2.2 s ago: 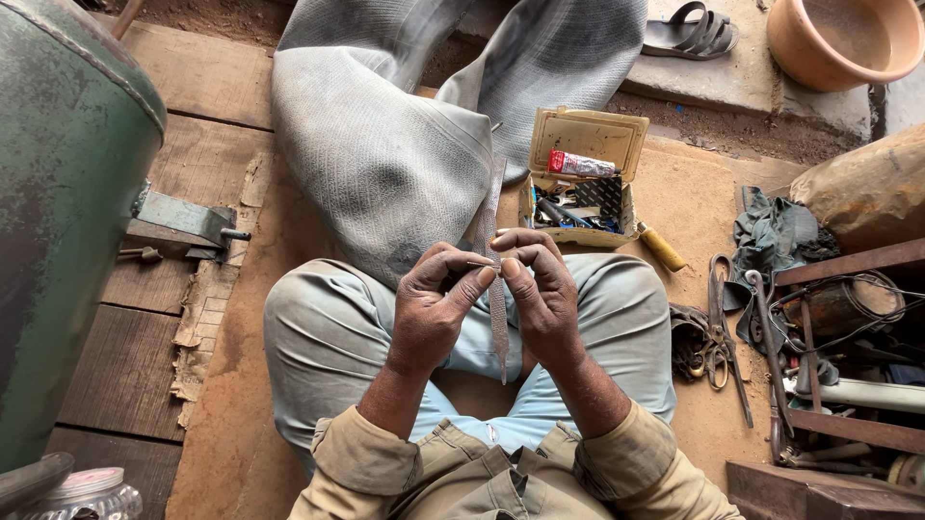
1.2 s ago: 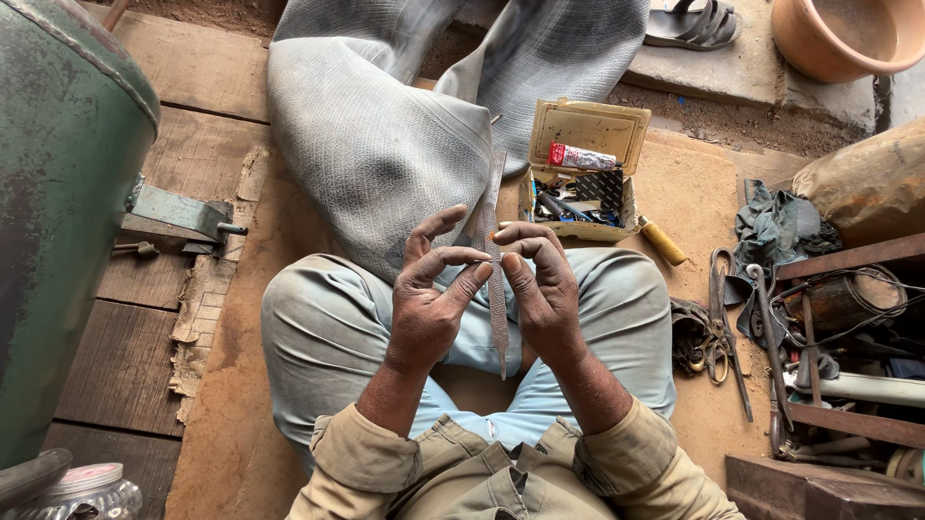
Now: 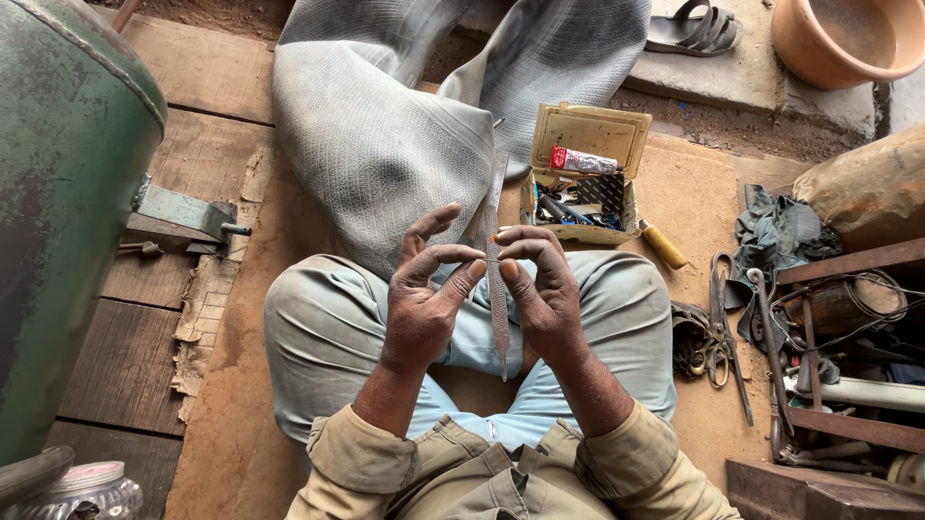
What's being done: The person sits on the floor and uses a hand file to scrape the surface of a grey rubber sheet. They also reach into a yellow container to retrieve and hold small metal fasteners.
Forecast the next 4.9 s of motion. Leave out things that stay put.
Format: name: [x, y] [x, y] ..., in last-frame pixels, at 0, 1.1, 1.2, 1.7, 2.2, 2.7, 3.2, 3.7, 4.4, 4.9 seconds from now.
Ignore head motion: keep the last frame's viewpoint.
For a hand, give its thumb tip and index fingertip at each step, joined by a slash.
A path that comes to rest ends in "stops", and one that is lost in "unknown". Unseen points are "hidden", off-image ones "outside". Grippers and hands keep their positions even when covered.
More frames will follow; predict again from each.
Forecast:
small thin repair patch piece: [491, 259] [484, 259] [482, 258] [483, 261] [482, 260] [479, 261] [477, 260] [474, 259] [445, 245] [437, 241]
left hand: [487, 272]/[482, 262] [481, 271]/[477, 259] [481, 271]/[477, 259] [481, 271]/[476, 261] [480, 273]/[476, 262] [477, 270]/[473, 259] [476, 271]/[472, 261] [474, 269]/[469, 260] [444, 257]/[439, 246] [427, 252]/[425, 240]
right hand: [503, 265]/[502, 260] [496, 267]/[490, 267] [497, 266]/[486, 270] [493, 270]/[487, 268] [492, 270]/[482, 268] [488, 268]/[480, 267] [487, 268]/[479, 266] [484, 268]/[477, 264] [456, 251]/[446, 250] [456, 240]/[443, 249]

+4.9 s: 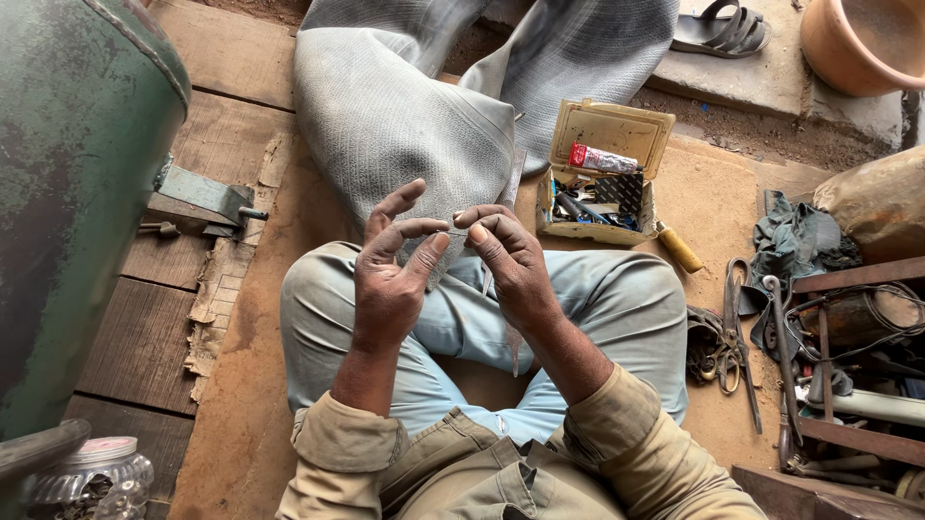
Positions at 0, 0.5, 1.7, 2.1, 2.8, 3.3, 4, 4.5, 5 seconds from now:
left hand: [448, 242]/[446, 230] [435, 233]/[426, 243] [449, 227]/[453, 256] [452, 224]/[456, 259] [455, 227]/[457, 252] [459, 236]/[457, 250] [452, 230]/[458, 252] [453, 242]/[454, 243] [451, 246]/[452, 252]

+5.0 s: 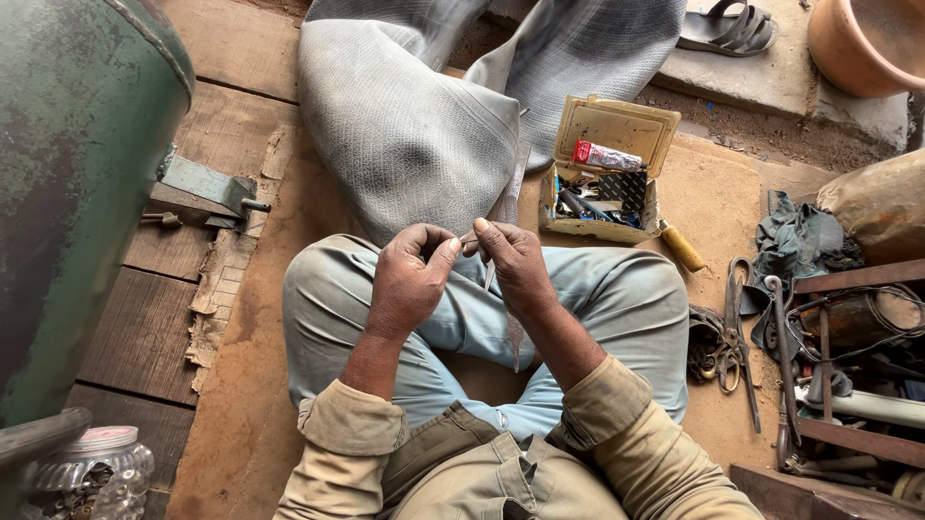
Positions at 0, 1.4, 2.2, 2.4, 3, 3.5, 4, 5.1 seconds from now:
small thin repair patch piece: [468, 238] [455, 249] [449, 250] [435, 244] stops
left hand: [455, 241]/[455, 247] [440, 237]/[438, 239] [437, 253]/[436, 246] [420, 250]/[419, 243] [420, 245]/[412, 253] [412, 236]/[405, 256] [416, 234]/[412, 249] [416, 223]/[410, 254]
right hand: [481, 224]/[466, 243] [470, 227]/[463, 250] [459, 227]/[453, 255] [449, 227]/[449, 259] [440, 229]/[436, 264] [435, 239]/[431, 249] [440, 237]/[439, 256] [443, 240]/[438, 249]

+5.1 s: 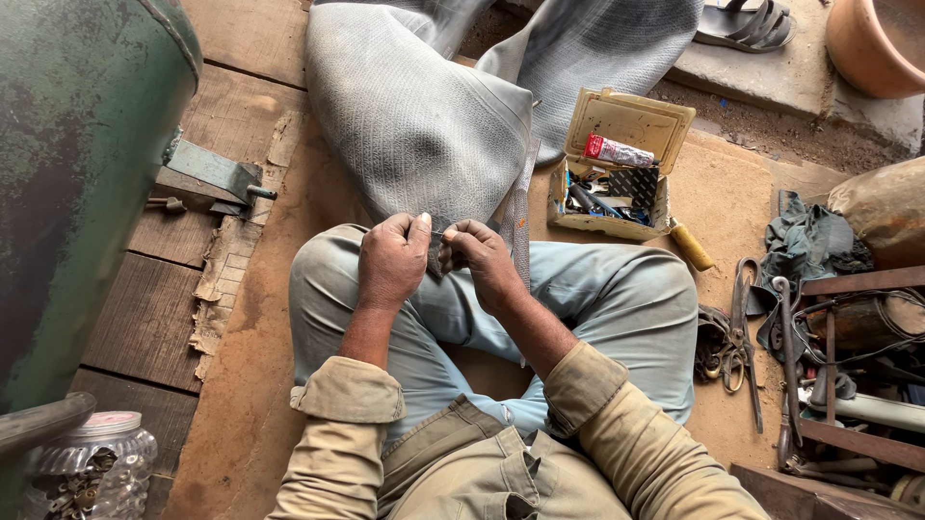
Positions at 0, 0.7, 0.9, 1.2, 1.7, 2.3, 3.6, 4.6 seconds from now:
large scissors with brass handles: [734, 335] [734, 335] [734, 335] [734, 335] [734, 335] [734, 335] [760, 345] [763, 347]
left hand: [425, 214]/[418, 245] [432, 225]/[427, 228] [432, 222]/[426, 230] [431, 214]/[425, 228] [433, 210]/[421, 233] [449, 239]/[444, 230] [437, 218]/[434, 219] [436, 219]/[433, 218]
right hand: [451, 231]/[445, 240] [454, 228]/[448, 244] [453, 226]/[447, 243] [454, 229]/[450, 234] [454, 228]/[450, 244] [459, 231]/[449, 245] [751, 360]/[770, 362] [734, 358]/[752, 367]

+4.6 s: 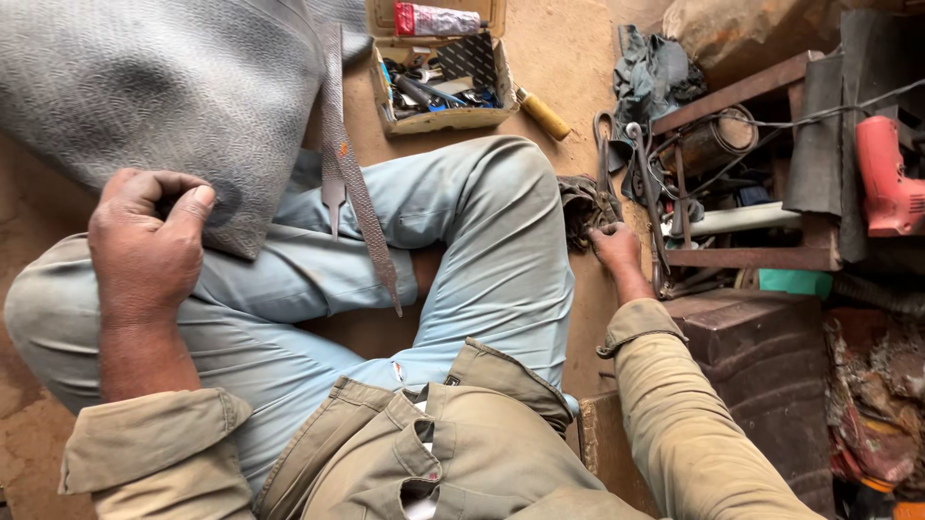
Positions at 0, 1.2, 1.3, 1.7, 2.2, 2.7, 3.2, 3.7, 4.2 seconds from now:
large scissors with brass handles: [606, 209] [321, 218] [295, 220] [256, 215] [257, 208] [322, 184] [610, 207] [597, 217] [583, 226]
left hand: [205, 195]/[201, 194] [210, 199]/[199, 197] [213, 198]/[203, 198] [213, 199]/[208, 201] [212, 196]/[210, 200] [160, 173]/[157, 177] [156, 157]/[155, 164] [242, 118]/[245, 129] [255, 102]/[274, 122]
right hand: [585, 225]/[601, 227] [356, 255]/[379, 210] [330, 259]/[351, 210] [297, 261]/[318, 202] [299, 256]/[324, 201] [356, 228]/[369, 183] [587, 227]/[617, 247] [472, 96]/[476, 89] [389, 102]/[398, 88]

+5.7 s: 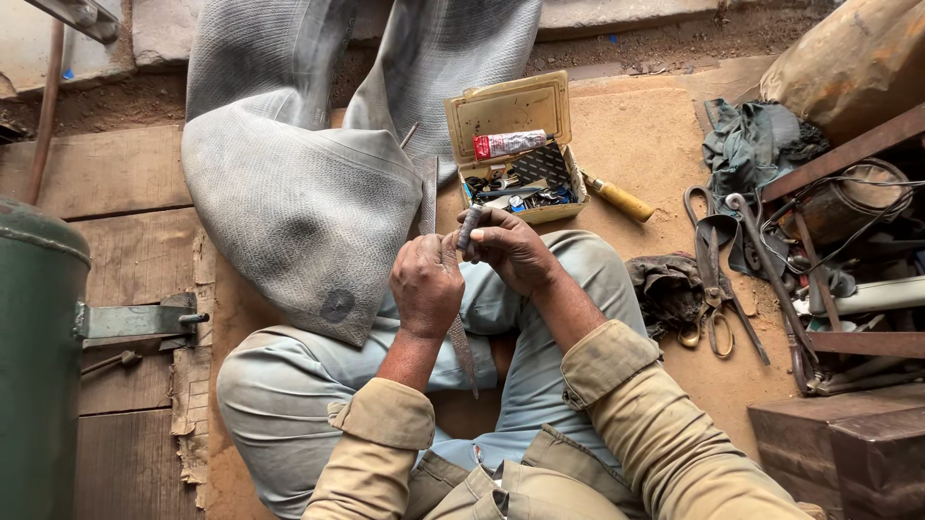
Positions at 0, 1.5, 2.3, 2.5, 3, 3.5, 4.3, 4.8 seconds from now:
metal rasp file with orange mark: [460, 341] [460, 341] [460, 341] [442, 319] [461, 296] [423, 197] [414, 246] [356, 239]
short grey cylindrical tube: [468, 227] [525, 182] hidden hidden hidden hidden hidden hidden
grey rubber inner tube sheet: [303, 195] [303, 195] [303, 195] [303, 195] [301, 176] [311, 188] [308, 199] [312, 185]
left hand: [451, 233]/[447, 248] [399, 268]/[386, 256] [343, 349]/[328, 334] [324, 342]/[333, 330] [314, 297]/[330, 287] [323, 300]/[337, 283] [308, 285]/[330, 269] [303, 288]/[335, 270]
right hand: [478, 230]/[463, 218] [531, 191]/[530, 170] [479, 228]/[483, 216] [444, 283]/[454, 244] [470, 251]/[472, 234] [476, 200]/[458, 205] [444, 267]/[450, 258] [424, 281]/[427, 246]

